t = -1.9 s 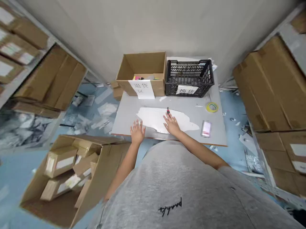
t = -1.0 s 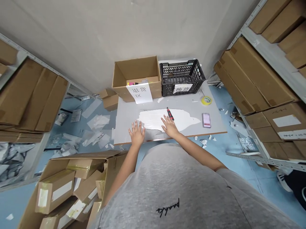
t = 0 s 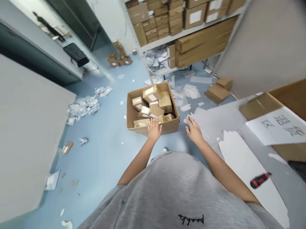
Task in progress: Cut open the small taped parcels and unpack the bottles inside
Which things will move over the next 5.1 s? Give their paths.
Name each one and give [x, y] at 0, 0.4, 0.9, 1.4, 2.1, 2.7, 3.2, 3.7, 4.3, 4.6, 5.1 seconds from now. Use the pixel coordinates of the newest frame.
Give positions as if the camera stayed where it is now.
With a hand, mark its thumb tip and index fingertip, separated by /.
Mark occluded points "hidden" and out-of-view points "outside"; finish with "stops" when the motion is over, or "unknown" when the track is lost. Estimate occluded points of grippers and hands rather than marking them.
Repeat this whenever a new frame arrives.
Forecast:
small taped parcel with white label: [156, 112] [156, 112] [156, 112] [152, 111] [169, 106] [234, 149] [242, 155] [242, 159] stops
small oblong taped parcel: [145, 111] [145, 111] [145, 111] [145, 111] [157, 99] [220, 129] [226, 132] stops
left hand: [161, 126]/[158, 118] [143, 118]/[140, 112] [141, 115]/[140, 108] [142, 111]/[143, 105] [158, 105]/[166, 95] [221, 141]/[241, 137] [227, 148]/[245, 139] [183, 115]/[184, 107] [137, 106]/[134, 99] stops
right hand: [186, 127]/[186, 119] [160, 116]/[160, 109] [150, 112]/[150, 103] [150, 115]/[150, 107] [165, 113]/[171, 99] [225, 155]/[246, 150] [237, 153]/[254, 154] [188, 116]/[188, 110] [140, 104]/[138, 97] stops

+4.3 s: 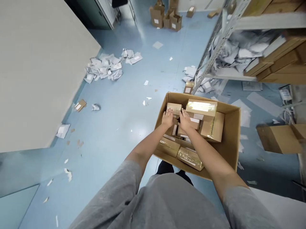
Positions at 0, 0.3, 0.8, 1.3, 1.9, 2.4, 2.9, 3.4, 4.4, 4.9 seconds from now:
small taped cardboard parcel: [174, 110] [176, 109] [176, 118] [241, 177] outside stops
left hand: [172, 122]/[173, 110] [172, 114]/[173, 104] [172, 122]/[177, 111] [235, 188]/[259, 175] outside outside outside outside outside outside
right hand: [178, 123]/[179, 111] [174, 117]/[176, 107] [178, 125]/[180, 112] [247, 201]/[264, 185] outside outside outside outside outside outside

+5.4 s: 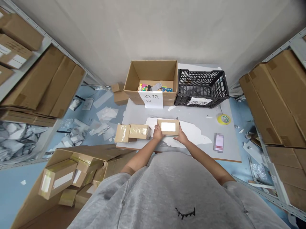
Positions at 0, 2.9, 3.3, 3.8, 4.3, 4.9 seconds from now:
small taped parcel with white label: [168, 127] [171, 125] [173, 126] [171, 122] [175, 126] [169, 124]
left hand: [166, 136]/[158, 123] [172, 129]/[166, 122] [172, 126]/[168, 120] [169, 126]/[165, 120] [171, 128]/[167, 125] [167, 126]/[164, 120]
right hand: [173, 137]/[179, 124] [176, 122]/[175, 120] [178, 123]/[177, 120] [173, 122]/[181, 117] [179, 127]/[185, 121] [176, 121]/[177, 119]

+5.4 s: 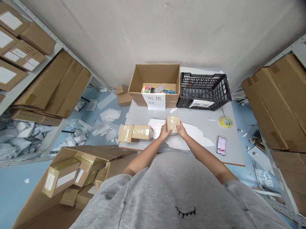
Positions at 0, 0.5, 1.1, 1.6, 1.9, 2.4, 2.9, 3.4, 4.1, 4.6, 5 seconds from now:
red and black utility knife: hidden hidden [180, 125] [180, 125] [180, 125] [182, 124] [174, 124] [168, 129] [168, 129] [173, 129] [182, 131]
small taped parcel with white label: [173, 125] [171, 127] [174, 132] [173, 131] stops
left hand: [173, 130]/[168, 122] [169, 129]/[165, 124] [172, 135]/[172, 121] [171, 137]/[166, 122] [170, 137]/[160, 124] [171, 134]/[161, 123] [165, 131]/[160, 126] [164, 131]/[161, 127] stops
right hand: [175, 124]/[177, 120] [177, 123]/[178, 123] [181, 130]/[182, 127] [183, 129]/[183, 127] [180, 128]/[180, 127] [182, 129]/[183, 128] [175, 126]/[173, 125] [169, 130]/[167, 127] [169, 130]/[166, 128] [172, 133]/[170, 128] [186, 135]/[181, 131]

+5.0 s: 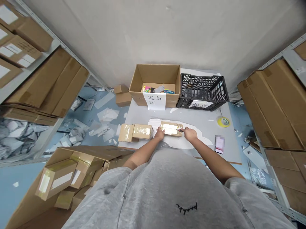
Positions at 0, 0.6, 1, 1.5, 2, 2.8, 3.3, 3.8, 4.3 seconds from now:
red and black utility knife: [182, 130] [191, 131] [186, 129] [185, 128] [186, 129] [184, 136] stops
left hand: [164, 130]/[161, 128] [165, 130]/[161, 124] [178, 130]/[178, 123] [177, 129]/[175, 124] [179, 131]/[179, 123] [179, 130]/[178, 123] stops
right hand: [186, 134]/[181, 130] [194, 134]/[190, 131] [181, 132]/[185, 130] [179, 130]/[183, 128] [184, 130]/[185, 130] [183, 133]/[182, 134] stops

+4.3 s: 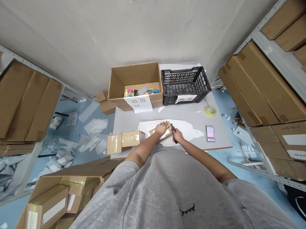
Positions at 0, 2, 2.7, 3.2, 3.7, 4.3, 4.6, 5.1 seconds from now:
red and black utility knife: [174, 133] [175, 125] [178, 135] [177, 135] [178, 136] stops
left hand: [169, 127]/[167, 122] [170, 137]/[169, 128] [171, 136]/[168, 129] [171, 137]/[169, 129] [171, 137]/[170, 129] [172, 134]/[170, 129] [172, 135]/[170, 130] [170, 131]/[170, 130]

